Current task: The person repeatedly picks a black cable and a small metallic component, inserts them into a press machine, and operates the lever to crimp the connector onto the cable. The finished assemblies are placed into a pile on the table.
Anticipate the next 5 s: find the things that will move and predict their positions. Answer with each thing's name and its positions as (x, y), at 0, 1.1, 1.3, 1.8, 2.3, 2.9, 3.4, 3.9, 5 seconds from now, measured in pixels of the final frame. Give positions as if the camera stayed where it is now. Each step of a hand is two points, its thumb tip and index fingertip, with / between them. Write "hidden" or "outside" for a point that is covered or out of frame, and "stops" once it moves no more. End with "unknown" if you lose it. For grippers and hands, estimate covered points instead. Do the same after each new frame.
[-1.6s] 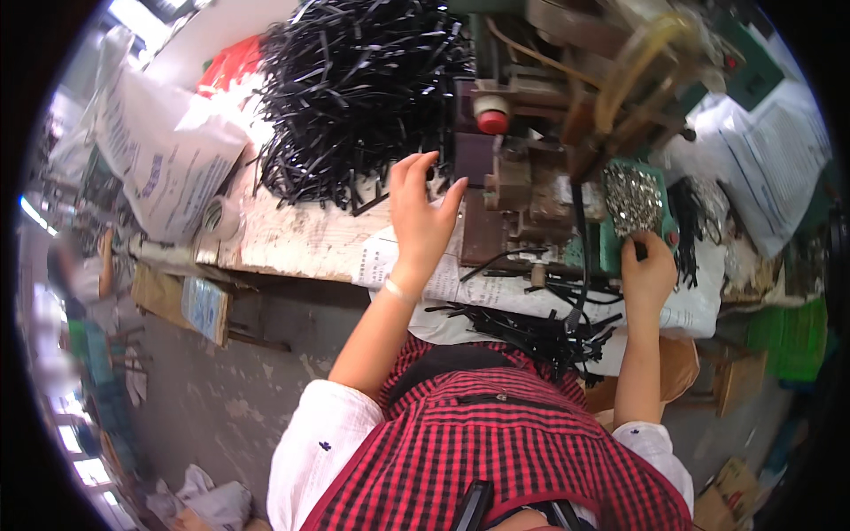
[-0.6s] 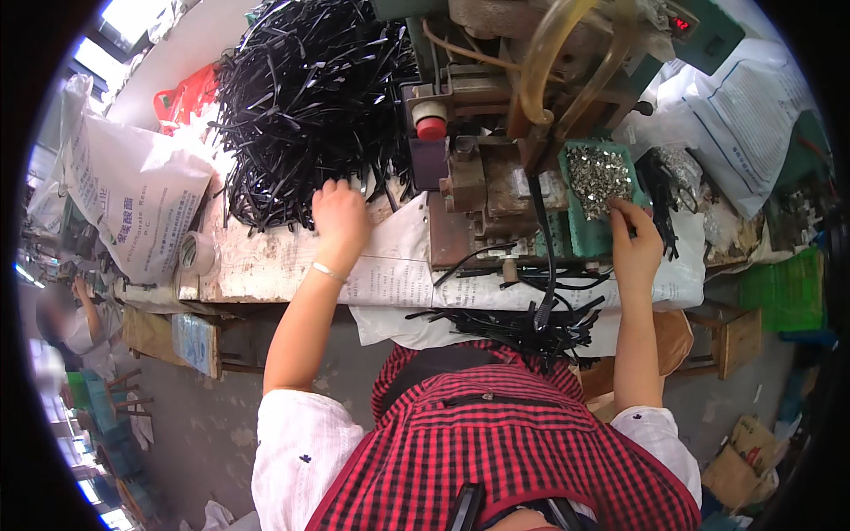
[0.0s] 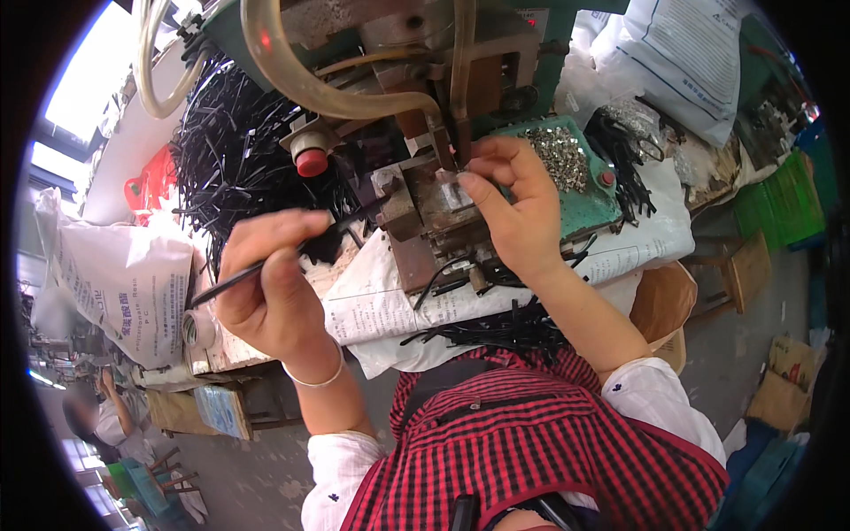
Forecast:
black strap: (272, 262) (485, 243) (482, 245) (497, 249) (497, 249) (497, 249) hidden hidden hidden
black strap: hidden hidden hidden hidden hidden hidden (289, 277) (475, 235) (493, 259)
left hand: (275, 244)/(291, 221) (503, 266)/(506, 250) (499, 264)/(504, 250) (377, 215)/(355, 204) (360, 207)/(354, 201) (308, 239)/(284, 222) (298, 273)/(297, 258) (498, 276)/(496, 256) (237, 273)/(233, 268)
right hand: (464, 181)/(472, 151) (594, 158)/(600, 131) (568, 209)/(571, 198) (568, 195)/(572, 194) (568, 177)/(565, 168) (482, 173)/(493, 141) (478, 235)/(479, 143) (584, 180)/(576, 158) (571, 195)/(576, 194)

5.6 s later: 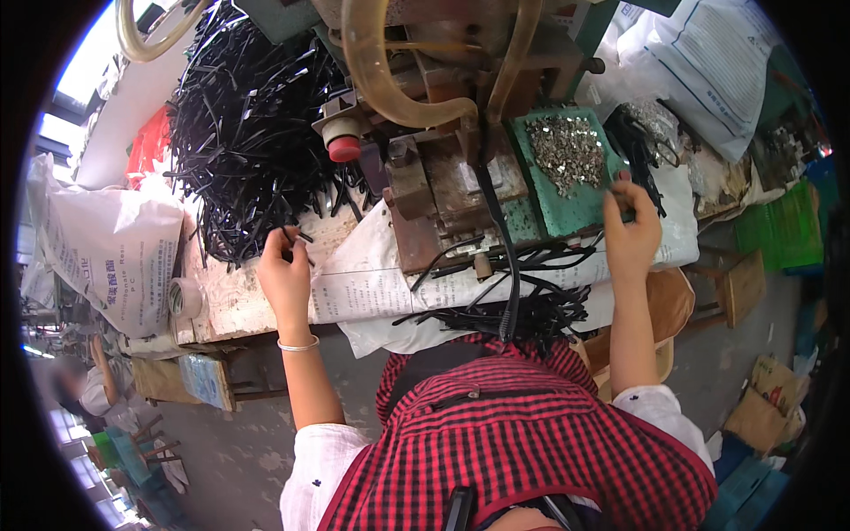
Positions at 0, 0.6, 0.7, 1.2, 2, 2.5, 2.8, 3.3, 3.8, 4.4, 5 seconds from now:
black strap: (295, 244) (412, 349) (506, 378) (240, 215) (498, 245) (503, 254) (510, 241) (510, 241) (510, 241) hidden hidden
black strap: hidden hidden hidden hidden hidden hidden hidden hidden (315, 195) (473, 254) (502, 241)
left hand: (298, 238)/(296, 236) (497, 326)/(503, 323) (523, 357)/(527, 360) (295, 161)/(301, 142) (500, 228)/(504, 217) (494, 247)/(509, 233) (261, 310)/(240, 306) (324, 212)/(324, 206) (327, 187)/(328, 189) (487, 260)/(482, 252) (494, 247)/(511, 235)
right hand: (611, 198)/(613, 189) (589, 139)/(588, 132) (572, 141)/(571, 132) (485, 160)/(513, 102) (622, 145)/(640, 112) (575, 192)/(581, 189) (601, 193)/(603, 179) (618, 211)/(618, 203) (507, 146)/(514, 120) (495, 204)/(507, 124) (580, 189)/(586, 185)

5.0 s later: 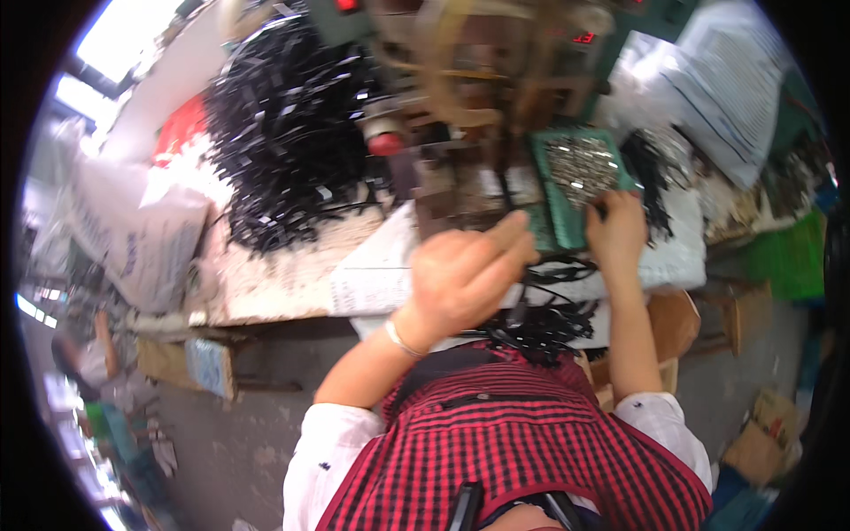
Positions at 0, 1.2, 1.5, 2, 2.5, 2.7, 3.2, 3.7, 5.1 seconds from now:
black strap: hidden (338, 216) (333, 219) (308, 163) (515, 249) (513, 252) (527, 250) (527, 250) hidden
black strap: hidden hidden hidden hidden hidden hidden hidden (318, 237) (522, 248)
left hand: (510, 251)/(526, 240) (337, 211)/(335, 206) (356, 206)/(358, 203) (370, 145)/(362, 122) (506, 239)/(530, 237) (503, 243)/(525, 238) (242, 260)/(234, 255) (318, 232)/(310, 237) (526, 241)/(528, 234)
right hand: (593, 208)/(599, 205) (584, 207)/(584, 196) (542, 162)/(546, 143) (501, 174)/(516, 121) (611, 200)/(613, 184) (581, 213)/(588, 210) (599, 198)/(602, 188) (638, 235)/(637, 227) (598, 212)/(600, 203)

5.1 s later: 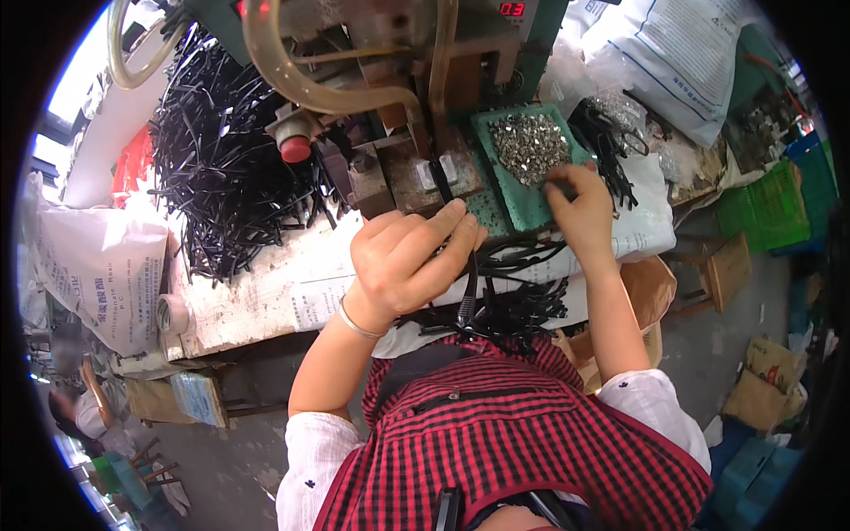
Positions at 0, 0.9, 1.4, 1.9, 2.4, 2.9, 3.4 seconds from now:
black strap: hidden hidden (267, 226) (268, 226) (440, 235) (478, 238) (487, 236)
left hand: (472, 233)/(471, 226) (283, 203)/(275, 194) (272, 223)/(272, 223) (269, 215)/(283, 212) (461, 254)/(451, 236) (472, 245)/(474, 231) (328, 250)/(334, 238)
right hand: (552, 190)/(553, 180) (553, 191)/(556, 185) (566, 192)/(568, 183) (450, 155)/(461, 137) (471, 180)/(469, 113) (542, 194)/(550, 188) (545, 180)/(549, 176)

